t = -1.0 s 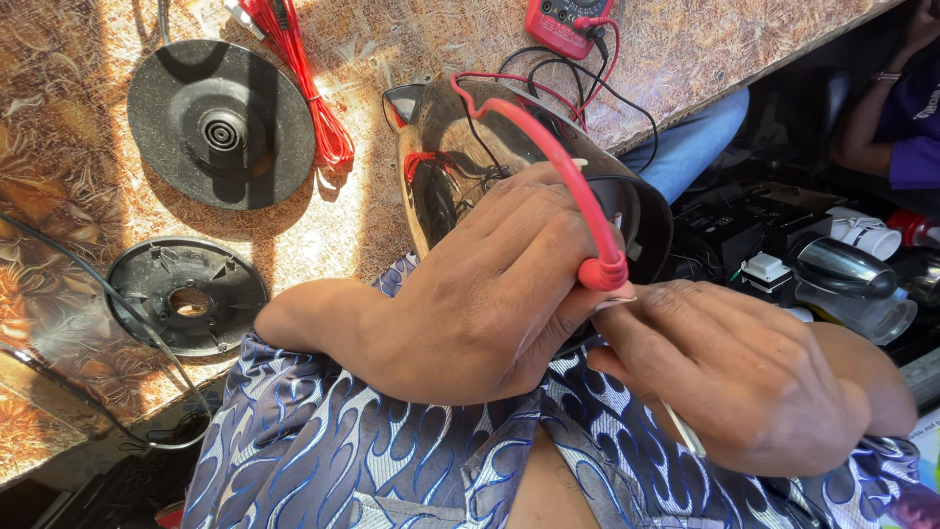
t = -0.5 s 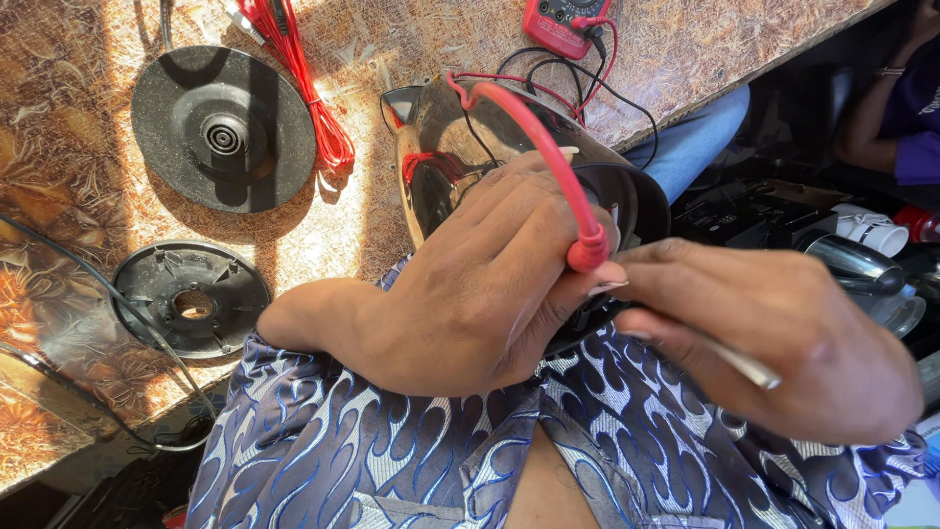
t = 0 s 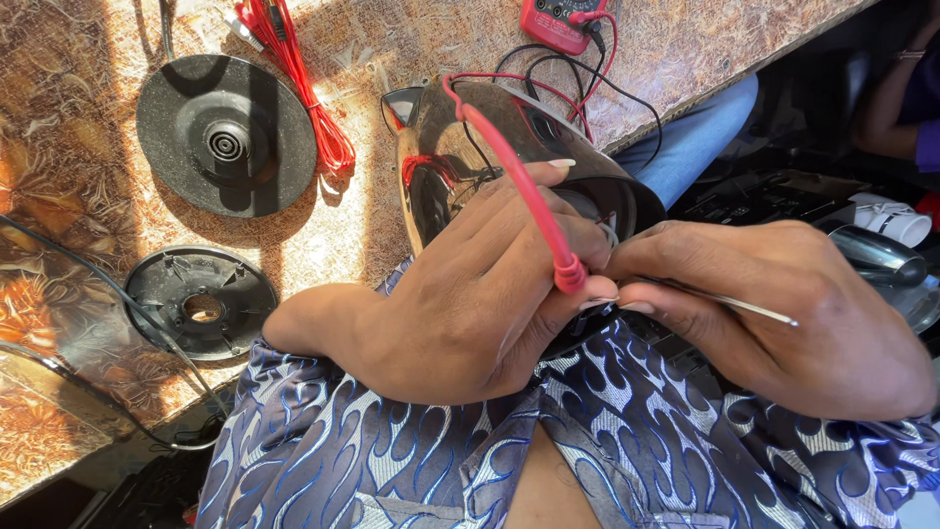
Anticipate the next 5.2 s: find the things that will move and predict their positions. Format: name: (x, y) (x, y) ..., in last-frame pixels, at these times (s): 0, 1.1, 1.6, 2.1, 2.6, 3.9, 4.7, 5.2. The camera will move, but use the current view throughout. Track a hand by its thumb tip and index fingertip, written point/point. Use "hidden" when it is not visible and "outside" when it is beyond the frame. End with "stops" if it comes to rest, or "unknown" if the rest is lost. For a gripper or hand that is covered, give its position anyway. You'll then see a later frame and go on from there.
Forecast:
red multimeter probe: (570, 275) (536, 287) (535, 285) (526, 295) (531, 305) (535, 310) (538, 312) (542, 303)
metal tweezers: (708, 297) (693, 294) (676, 294) (666, 317) (669, 332) (673, 398) (656, 421) hidden
steel electric kettle: (517, 170) (498, 171) (497, 170) (491, 169) (488, 170) (479, 170) (466, 172) (458, 175)
left hand: (594, 290)/(598, 263) (570, 299)/(574, 275) (570, 293)/(573, 266) (559, 303)/(563, 275) (561, 309)/(569, 275) (556, 310)/(565, 284) (529, 310)/(565, 270) (535, 298)/(558, 282)
right hand: (633, 304)/(612, 273) (625, 317)/(591, 295) (610, 294)/(593, 291) (614, 320)/(577, 308) (614, 314)/(651, 338) (623, 342)/(602, 328) (620, 348)/(621, 350) (635, 332)/(617, 338)

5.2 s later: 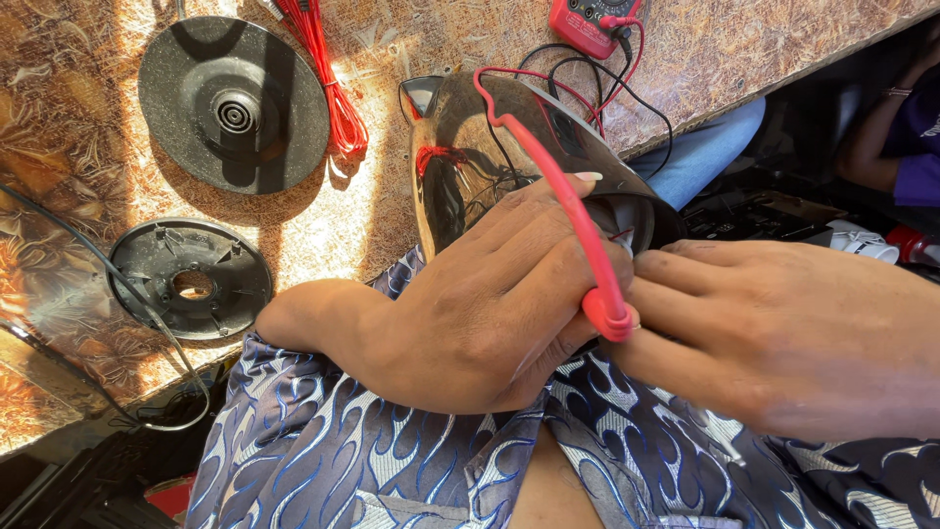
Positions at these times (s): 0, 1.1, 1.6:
red multimeter probe: (609, 313) (575, 211) (564, 211)
metal tweezers: hidden (786, 282) (740, 284)
steel electric kettle: (529, 169) (588, 174) (611, 104)
left hand: (610, 309)/(622, 291) (625, 263)/(621, 234) (641, 227)/(632, 206)
right hand: (667, 344)/(647, 348) (768, 293)/(702, 256) (744, 300)/(697, 263)

